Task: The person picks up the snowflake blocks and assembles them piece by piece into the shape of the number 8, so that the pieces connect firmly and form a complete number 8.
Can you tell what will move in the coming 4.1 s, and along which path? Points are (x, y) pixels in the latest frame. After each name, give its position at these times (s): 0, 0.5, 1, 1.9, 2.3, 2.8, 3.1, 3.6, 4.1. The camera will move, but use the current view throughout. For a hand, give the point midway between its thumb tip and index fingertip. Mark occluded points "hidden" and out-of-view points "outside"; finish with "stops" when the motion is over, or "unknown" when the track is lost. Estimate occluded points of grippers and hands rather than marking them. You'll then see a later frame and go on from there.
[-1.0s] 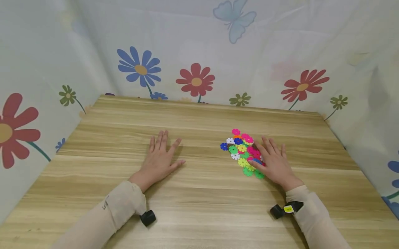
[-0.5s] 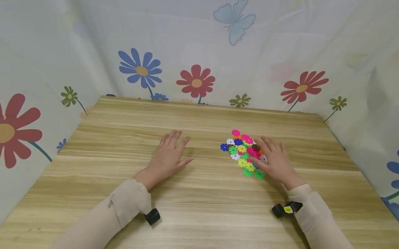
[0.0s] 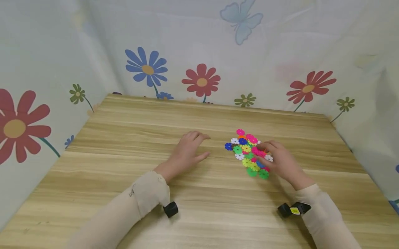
green snowflake block: (238, 149) (238, 149) (238, 149) (238, 149) (236, 149) (233, 148) (228, 150) (221, 153) (220, 156)
pink snowflake block: (256, 151) (256, 151) (256, 151) (256, 151) (256, 151) (256, 152) (254, 149) (236, 150) (230, 156)
left hand: (206, 144) (223, 146) (234, 149) (234, 149) (232, 149) (229, 149) (226, 149) (218, 153) (217, 156)
right hand: (251, 153) (254, 153) (254, 154) (255, 153) (254, 153) (255, 151) (250, 147) (234, 151) (228, 156)

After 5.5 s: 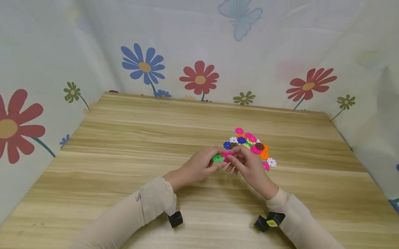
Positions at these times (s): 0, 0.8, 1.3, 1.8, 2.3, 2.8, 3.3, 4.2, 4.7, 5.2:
green snowflake block: (218, 159) (212, 157) (212, 158) (211, 159) (211, 160) (212, 161) (214, 162) hidden hidden (214, 169)
pink snowflake block: (227, 156) (220, 155) (220, 155) (219, 155) (219, 156) (220, 158) (222, 160) (222, 161) (221, 160) (218, 164)
yellow snowflake block: (246, 162) (246, 162) (245, 160) (245, 160) (245, 160) (240, 157) (232, 161) (230, 163) (228, 162) (224, 163)
left hand: (222, 158) (214, 156) (215, 156) (216, 156) (215, 157) (216, 159) (218, 161) (218, 162) (218, 160) (223, 163)
right hand: (223, 156) (239, 151) (241, 161) (240, 161) (240, 159) (236, 155) (228, 159) (225, 160) (223, 159) (222, 162)

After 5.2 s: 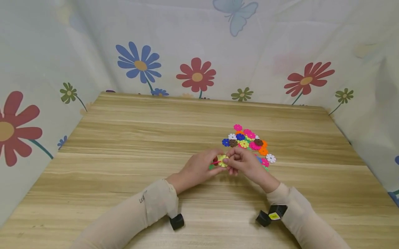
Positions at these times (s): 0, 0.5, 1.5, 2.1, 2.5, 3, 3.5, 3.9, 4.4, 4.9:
green snowflake block: (212, 167) (208, 165) (207, 163) (207, 163) (207, 162) (207, 162) (207, 162) (207, 162) (206, 160) hidden
yellow snowflake block: (223, 160) (219, 158) (217, 157) (218, 158) (218, 157) (218, 156) (218, 156) (217, 156) (218, 153) (213, 158)
light blue snowflake block: hidden hidden (256, 160) (260, 161) (250, 154) (233, 154) (227, 158) (225, 156) (227, 154) (222, 159)
left hand: (221, 160) (216, 157) (215, 157) (216, 157) (215, 157) (215, 156) (215, 156) (216, 156) (217, 152) (217, 157)
right hand: (220, 159) (229, 150) (250, 160) (254, 159) (247, 154) (230, 155) (224, 160) (222, 159) (224, 156) (221, 161)

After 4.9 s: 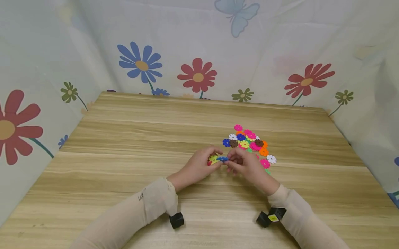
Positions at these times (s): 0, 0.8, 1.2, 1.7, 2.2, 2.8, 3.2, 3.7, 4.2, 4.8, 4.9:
yellow snowflake block: (214, 158) (209, 155) (207, 153) (208, 154) (208, 155) (209, 156) (209, 156) (209, 156) (211, 158) hidden hidden
light blue snowflake block: (223, 159) (218, 154) (217, 153) (217, 154) (217, 156) (218, 156) (218, 156) (218, 156) (221, 158) (223, 161) (223, 162)
pink snowflake block: hidden hidden hidden (254, 156) (256, 158) (256, 159) (257, 158) (254, 151) (240, 155) (231, 160) (231, 161)
right hand: (222, 161) (242, 152) (248, 155) (249, 157) (248, 158) (248, 159) (250, 156) (249, 151) (236, 153) (227, 159) (227, 159)

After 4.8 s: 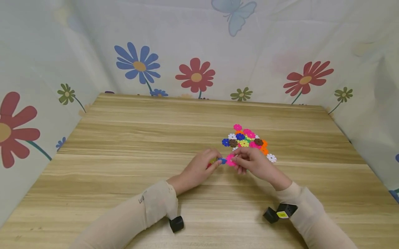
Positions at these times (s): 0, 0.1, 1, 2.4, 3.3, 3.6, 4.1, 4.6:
green snowflake block: hidden hidden (208, 181) (199, 179) (198, 181) (199, 182) stops
light blue snowflake block: (223, 161) (223, 162) (221, 160) (211, 158) stops
pink snowflake block: (231, 160) (231, 160) (229, 158) (218, 154) (217, 156) stops
yellow snowflake block: (248, 160) (248, 160) (248, 160) (248, 160) (249, 162) (248, 160) (241, 155) (230, 158)
right hand: (227, 158) (226, 159) (225, 154) (241, 156) (246, 159) (246, 158) (239, 154) (229, 158)

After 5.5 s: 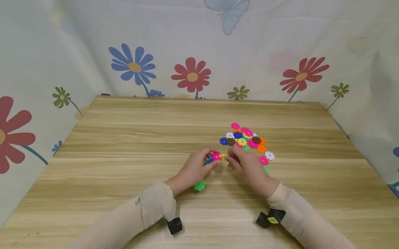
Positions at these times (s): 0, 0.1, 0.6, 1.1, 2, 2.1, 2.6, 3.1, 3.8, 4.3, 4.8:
green snowflake block: (199, 185) (201, 185) (208, 190) (204, 194) (199, 188) (199, 188) (199, 187) (198, 187) (197, 188) (199, 190) (200, 192)
pink snowflake block: hidden hidden (207, 181) (202, 185) (198, 179) (198, 180) (197, 179) (197, 179) (196, 179) (197, 182) (198, 183)
yellow snowflake block: (207, 168) (207, 169) (208, 173) (204, 177) (200, 173) (199, 173) (199, 172) (198, 172) (198, 172) (200, 175) (201, 176)
pink snowflake block: (216, 157) (216, 157) (216, 159) (210, 160) (204, 154) (204, 154) (203, 152) (203, 153) (203, 153) (204, 155) (205, 157)
yellow snowflake block: (223, 156) (223, 156) (223, 157) (221, 159) (214, 152) (214, 152) (213, 151) (213, 153) (213, 153) (214, 155) (216, 157)
pink snowflake block: (253, 143) (253, 143) (253, 143) (253, 143) (253, 143) (253, 143) (251, 144) (251, 143) (252, 146) (249, 147) (233, 152)
left hand: (215, 157) (215, 157) (215, 154) (215, 157) (210, 151) (210, 151) (209, 150) (208, 151) (208, 152) (209, 154) (211, 156)
right hand: (222, 159) (222, 158) (221, 156) (219, 158) (247, 143) (250, 143) (251, 146) (248, 143) (247, 147) (242, 147) (226, 150)

